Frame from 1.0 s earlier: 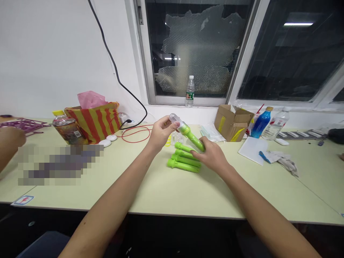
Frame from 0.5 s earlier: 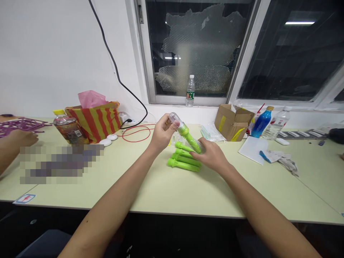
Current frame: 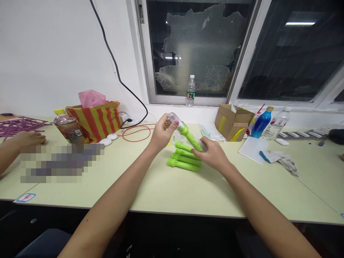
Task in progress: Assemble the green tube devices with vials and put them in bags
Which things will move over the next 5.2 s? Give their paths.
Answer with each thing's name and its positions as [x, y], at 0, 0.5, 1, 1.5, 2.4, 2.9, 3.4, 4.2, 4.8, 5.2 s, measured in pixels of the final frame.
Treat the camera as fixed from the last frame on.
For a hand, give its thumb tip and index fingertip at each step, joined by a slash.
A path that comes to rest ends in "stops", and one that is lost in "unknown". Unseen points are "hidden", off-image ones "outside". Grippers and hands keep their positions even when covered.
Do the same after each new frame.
green tube device with clear cap: [189, 135] [189, 136] [193, 139] [196, 142] [199, 145] [199, 145] [193, 164] [196, 168] [197, 169] [194, 170]
clear plastic bag: hidden hidden [202, 145] [202, 146] [203, 146] [201, 146] [193, 169] [196, 171] [198, 172] [195, 172]
left hand: [179, 121]/[176, 123] [179, 123]/[178, 126] [183, 127]/[180, 129] [184, 131]/[182, 126] [193, 136]/[192, 139] [195, 141]/[191, 139] [193, 135]/[185, 123] [196, 140]/[195, 135] [193, 141]/[197, 140] [190, 141]/[196, 141]
right hand: [193, 150]/[200, 148] [194, 150]/[200, 148] [195, 149]/[201, 146] [195, 148]/[201, 146] [194, 148]/[200, 146] [191, 149]/[200, 147] [195, 145]/[195, 142] [198, 141]/[198, 136] [201, 140]/[202, 140] [201, 140]/[201, 140]

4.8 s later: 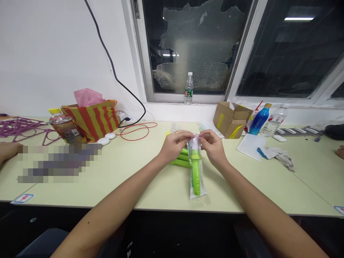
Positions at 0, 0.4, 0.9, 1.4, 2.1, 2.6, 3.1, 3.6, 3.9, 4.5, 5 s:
green tube device with clear cap: [196, 166] [193, 167] [191, 167] [193, 166] [193, 164] [191, 163] [190, 164] [194, 165] [196, 151] [201, 130] [193, 129]
clear plastic bag: [196, 169] [193, 169] [192, 169] [194, 167] [193, 166] [191, 165] [190, 168] [195, 169] [199, 154] [202, 131] [194, 129]
left hand: [191, 139]/[195, 138] [188, 139]/[194, 139] [185, 138]/[193, 139] [194, 138]/[192, 138] [192, 139]/[188, 132] [190, 136]/[186, 140] [187, 138]/[184, 142] [188, 136]/[183, 143] [179, 131]/[178, 136] [164, 127]/[167, 129] [174, 141]/[177, 143]
right hand: [199, 138]/[200, 137] [199, 138]/[199, 137] [206, 133]/[198, 137] [202, 135]/[198, 138] [198, 140]/[198, 136] [198, 139]/[199, 141] [196, 141]/[199, 144] [196, 140]/[195, 143] [191, 151]/[188, 144] [204, 134]/[206, 136] [193, 132]/[197, 131]

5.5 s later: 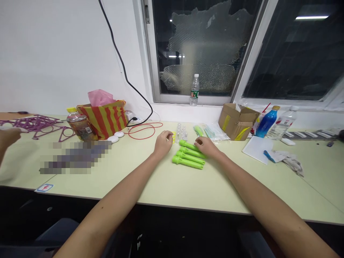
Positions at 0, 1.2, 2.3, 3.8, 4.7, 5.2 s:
green plastic tube: [190, 145] [203, 138] [197, 148] [201, 147] [197, 146] [204, 146]
small yellow ring: hidden [171, 139] [189, 143] [193, 138] [192, 138] [198, 137]
left hand: [171, 136]/[175, 136] [169, 141]/[170, 142] [188, 144]/[189, 146] [190, 140]/[191, 142] [185, 144]/[193, 141] [182, 143]/[195, 142]
right hand: [196, 142]/[196, 142] [202, 138]/[199, 140] [197, 152]/[189, 139] [198, 146]/[193, 133] [192, 149]/[189, 135] [198, 144]/[202, 135]

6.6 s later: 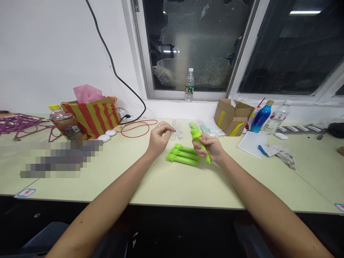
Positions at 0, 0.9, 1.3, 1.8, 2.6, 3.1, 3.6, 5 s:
green plastic tube: [202, 146] [197, 151] [194, 148] [197, 145] [200, 137] [201, 137] [196, 143] [202, 143]
small yellow ring: [197, 135] [191, 141] [188, 139] [193, 135] [196, 133] [197, 132] [192, 140] [201, 134]
small clear vial: hidden hidden hidden hidden hidden [184, 130] [184, 134] [201, 123]
left hand: [172, 132]/[177, 133] [189, 141]/[191, 133] [187, 139]/[185, 135] [170, 132]/[172, 132] [184, 132]/[183, 131] [180, 128]/[182, 125] [181, 131]/[182, 129] [184, 165]/[192, 156]
right hand: [199, 140]/[197, 139] [192, 141]/[187, 147] [190, 138]/[189, 146] [195, 135]/[190, 145] [195, 137]/[200, 142] [197, 137]/[200, 140] [191, 144]/[195, 146] [196, 140]/[197, 138]

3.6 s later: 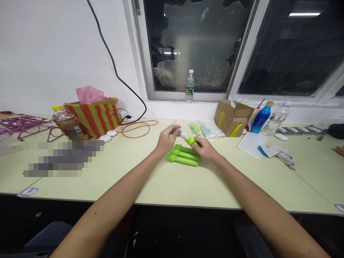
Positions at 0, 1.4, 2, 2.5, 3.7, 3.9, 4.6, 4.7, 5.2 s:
green plastic tube: [196, 143] [201, 143] [200, 146] [202, 147] [197, 145] [196, 145] [197, 153] [197, 154] [195, 156]
small yellow ring: [191, 140] [200, 134] [200, 133] [202, 136] hidden hidden hidden hidden hidden
small clear vial: [184, 135] [200, 124] [200, 123] [202, 126] [186, 138] [186, 140] [185, 136] stops
clear plastic cap: hidden hidden hidden [173, 130] [178, 133] [180, 135] [182, 132] stops
left hand: [181, 131]/[182, 129] [183, 165]/[191, 156] [190, 166]/[192, 151] [174, 134]/[174, 127] [180, 133]/[176, 129] [183, 136]/[179, 131] [182, 134]/[182, 125] [183, 134]/[183, 125] [187, 137]/[184, 126]
right hand: [191, 145]/[194, 146] [196, 140]/[197, 139] [199, 134]/[195, 131] [205, 127]/[198, 129] [189, 143]/[189, 143] [187, 147]/[191, 137] [188, 138]/[187, 144] stops

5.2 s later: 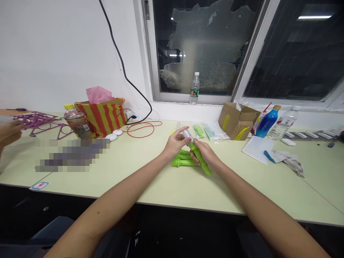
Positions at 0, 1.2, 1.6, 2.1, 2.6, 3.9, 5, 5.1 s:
green plastic tube: [200, 158] [199, 151] [198, 150] [196, 150] [197, 147] [197, 146] [194, 148] [195, 150]
clear plastic cap: [187, 134] [184, 130] [184, 131] [182, 129] [182, 130] [192, 128] [189, 133] [189, 134]
left hand: [192, 139]/[189, 127] [189, 136]/[183, 124] [191, 138]/[182, 123] [188, 136]/[181, 122] [191, 136]/[180, 122] [197, 114]/[189, 124] [195, 113]/[189, 127] [198, 114]/[190, 127]
right hand: [194, 140]/[192, 147] [192, 146]/[197, 141] [192, 142]/[197, 143] [192, 140]/[194, 147] [190, 145]/[197, 148] [191, 148]/[196, 150] [187, 154]/[195, 154] [186, 158]/[194, 157]

